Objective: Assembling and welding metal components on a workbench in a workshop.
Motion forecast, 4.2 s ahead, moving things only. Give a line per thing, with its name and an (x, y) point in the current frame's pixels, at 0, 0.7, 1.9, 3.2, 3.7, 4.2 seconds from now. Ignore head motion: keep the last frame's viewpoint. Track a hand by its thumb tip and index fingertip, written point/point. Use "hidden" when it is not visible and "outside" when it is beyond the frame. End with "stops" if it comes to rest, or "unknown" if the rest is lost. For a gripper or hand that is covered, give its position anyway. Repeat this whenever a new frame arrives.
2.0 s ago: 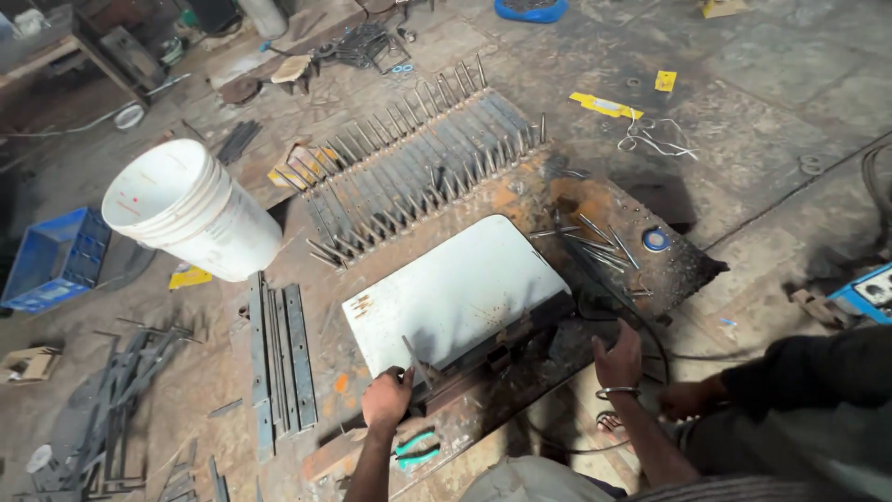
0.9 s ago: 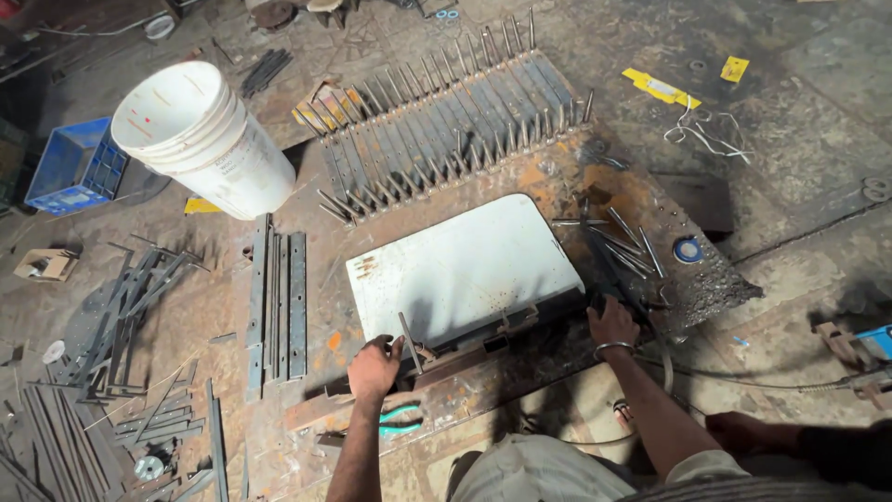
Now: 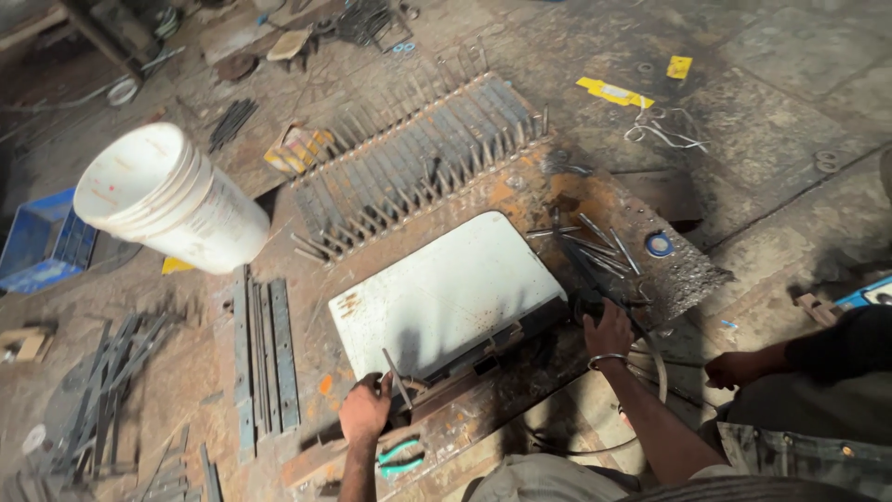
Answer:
left hand: (390, 375)/(379, 376) (394, 342)/(390, 340) (394, 354)/(383, 360) (388, 358)/(381, 353) unknown
right hand: (587, 314)/(609, 297) (594, 318)/(618, 301) (580, 324)/(600, 305) (554, 315)/(568, 294) (568, 313)/(584, 291) (571, 318)/(610, 291)

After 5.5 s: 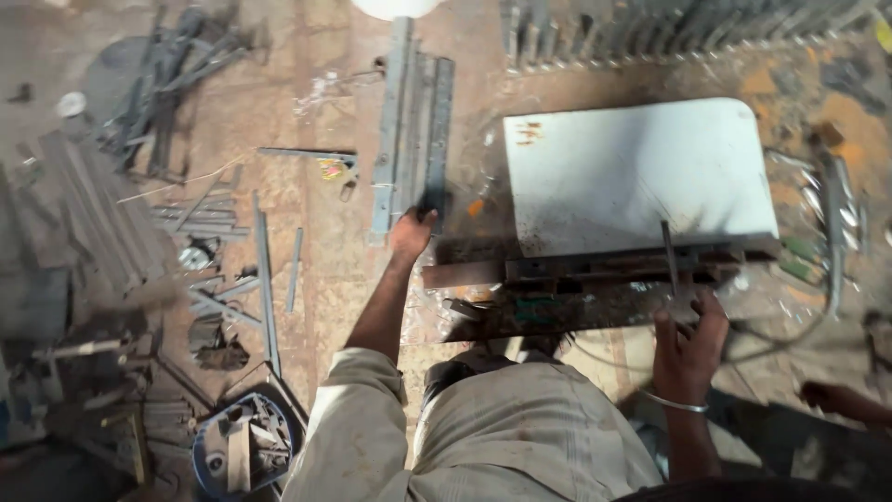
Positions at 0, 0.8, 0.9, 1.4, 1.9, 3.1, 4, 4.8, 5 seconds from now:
flat steel bar with holes: (435, 146) (609, 240) (604, 242) (576, 253) (563, 255) (627, 246) (616, 251) (616, 251) (603, 247)
short steel pin: hidden hidden hidden (804, 235) (784, 226) (717, 239) (692, 243) hidden hidden
left hand: (434, 210)/(422, 211) (525, 240)/(521, 226) (519, 237)/(513, 224) (506, 224)/(488, 217) (497, 228)/(474, 225) (583, 228)/(581, 215) (653, 294)/(648, 273) (643, 250)/(637, 224) (641, 248)/(626, 222)
right hand: (657, 310)/(696, 289) (723, 307)/(767, 305) (739, 301)/(773, 302) (786, 260)/(785, 261) (748, 248)/(756, 248) (722, 243)/(734, 241) (701, 243)/(707, 241) (654, 240)/(660, 229) (677, 262)/(691, 246)

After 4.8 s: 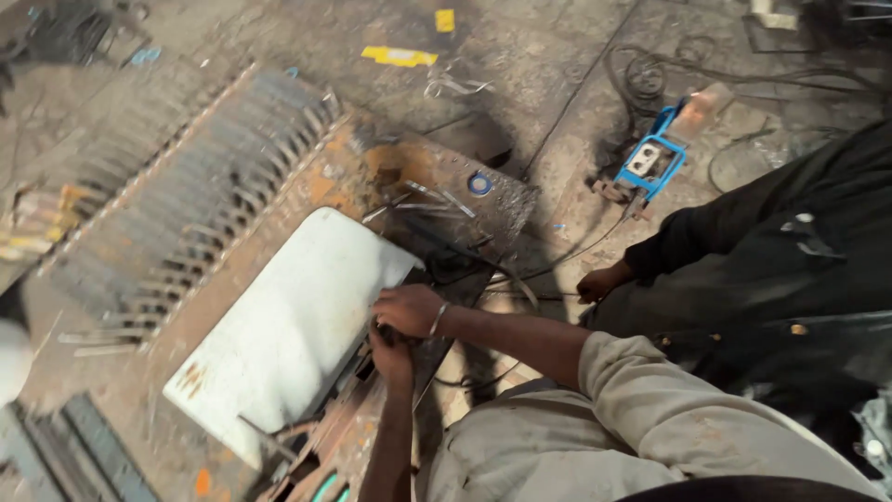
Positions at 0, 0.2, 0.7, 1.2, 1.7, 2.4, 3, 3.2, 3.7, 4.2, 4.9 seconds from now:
welding torch with cable: (432, 237) (432, 237) (432, 237) (379, 231) (451, 279) (469, 343) (459, 345) (453, 332) (438, 319) (430, 315) (425, 317)
flat steel bar with holes: (339, 379) (331, 389) (311, 414) (310, 388) stops
left hand: (399, 324)/(380, 311) (401, 319)/(377, 314) (376, 338)/(367, 350) (362, 323)/(354, 333) (370, 315)/(369, 319) (371, 284)/(355, 302) (362, 285)/(350, 308) (366, 284)/(353, 304) (380, 288)/(367, 309) (384, 290)/(373, 315) (383, 291)/(374, 307)
right hand: (384, 322)/(380, 311) (421, 306)/(417, 288) (439, 266)/(444, 252) (401, 252)/(399, 218) (458, 296)/(465, 276) (484, 362)/(476, 341) (461, 359)/(463, 352) (454, 350)/(462, 353) (442, 340)/(453, 356) (434, 338)/(442, 356) (431, 339)/(443, 357)

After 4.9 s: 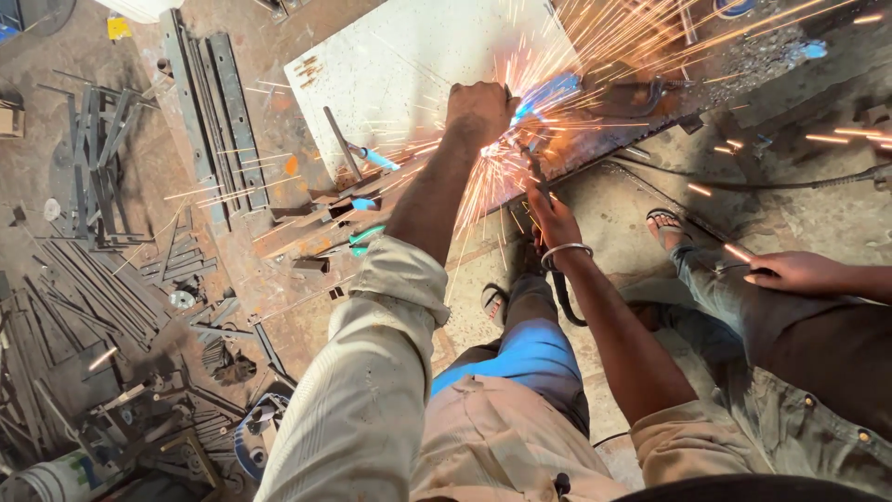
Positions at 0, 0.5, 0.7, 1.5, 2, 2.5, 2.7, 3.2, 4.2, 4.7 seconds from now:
welding torch with cable: (537, 174) (538, 184) (551, 186) outside (762, 21) (637, 42) (592, 48) (587, 85) (567, 98) (566, 93)
short steel pin: hidden hidden hidden hidden hidden (529, 219) (530, 212) (515, 178) stops
left hand: (519, 101)/(499, 114) (521, 104)/(505, 114) (524, 101)/(506, 113) (526, 85)/(507, 89) (553, 197)/(534, 204) (547, 235)/(527, 226) (548, 240)/(522, 226) (549, 227)/(527, 216) (541, 231)/(526, 222) (538, 239)/(528, 227)
right hand: (535, 188)/(535, 213) (538, 191)/(541, 217) (548, 192)/(548, 213) (732, 59)/(726, 89) (770, 28)/(736, 61) (645, 32)/(639, 65) (593, 61)/(608, 84) (579, 119)/(633, 114) (563, 134)/(615, 124) (559, 131)/(608, 120)

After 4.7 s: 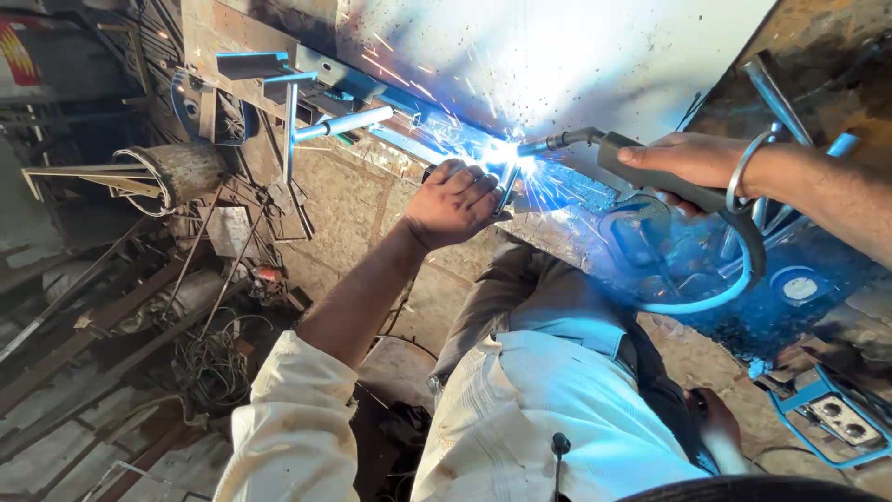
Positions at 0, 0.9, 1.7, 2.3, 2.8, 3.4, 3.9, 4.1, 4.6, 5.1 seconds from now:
welding torch with cable: (638, 165) (640, 188) (639, 193) (870, 163) (806, 267) stops
small rectangular metal block: (540, 207) (540, 207) (540, 207) (540, 207) (557, 218) (575, 270) (539, 211) (544, 206) (540, 174) (529, 177)
left hand: (493, 208)/(496, 194) (501, 207)/(500, 184) (503, 205)/(500, 185) (521, 203)/(520, 175) (530, 210)/(531, 179) (556, 210)/(562, 199) (559, 205)/(578, 196) (556, 216)/(571, 194) (532, 206)/(561, 182) (524, 232)/(491, 195)
right hand: (620, 154)/(659, 192) (625, 173)/(641, 213) (626, 175)/(645, 216) (850, 158)/(858, 152) (560, 243)/(563, 216) (553, 275)/(582, 265) (557, 239)/(550, 218) (560, 230)/(554, 203) (525, 203)/(517, 169) (624, 244)/(712, 235)

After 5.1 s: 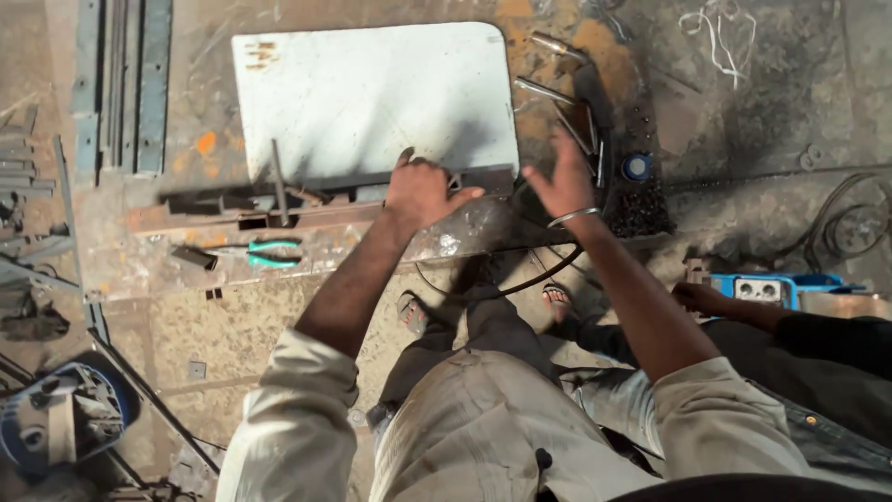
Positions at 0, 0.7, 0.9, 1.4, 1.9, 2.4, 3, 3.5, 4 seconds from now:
welding torch with cable: (592, 98) (574, 78) (602, 93) (615, 151) (669, 125) (570, 184) (554, 178) (550, 176) (552, 171)
small rectangular metal block: (443, 179) (439, 190) (432, 187) (498, 219) stops
left hand: (477, 201)/(432, 210) (460, 205)/(430, 180) (447, 208)/(429, 176) (475, 195)/(445, 170) (488, 345)/(462, 347) (556, 329)/(523, 338) stops
right hand: (525, 171)/(555, 127) (573, 107)/(582, 88) (590, 115)/(595, 96) (611, 152)/(593, 157) (675, 98)/(655, 138) (548, 182)/(553, 199) (537, 180)/(544, 195) stops

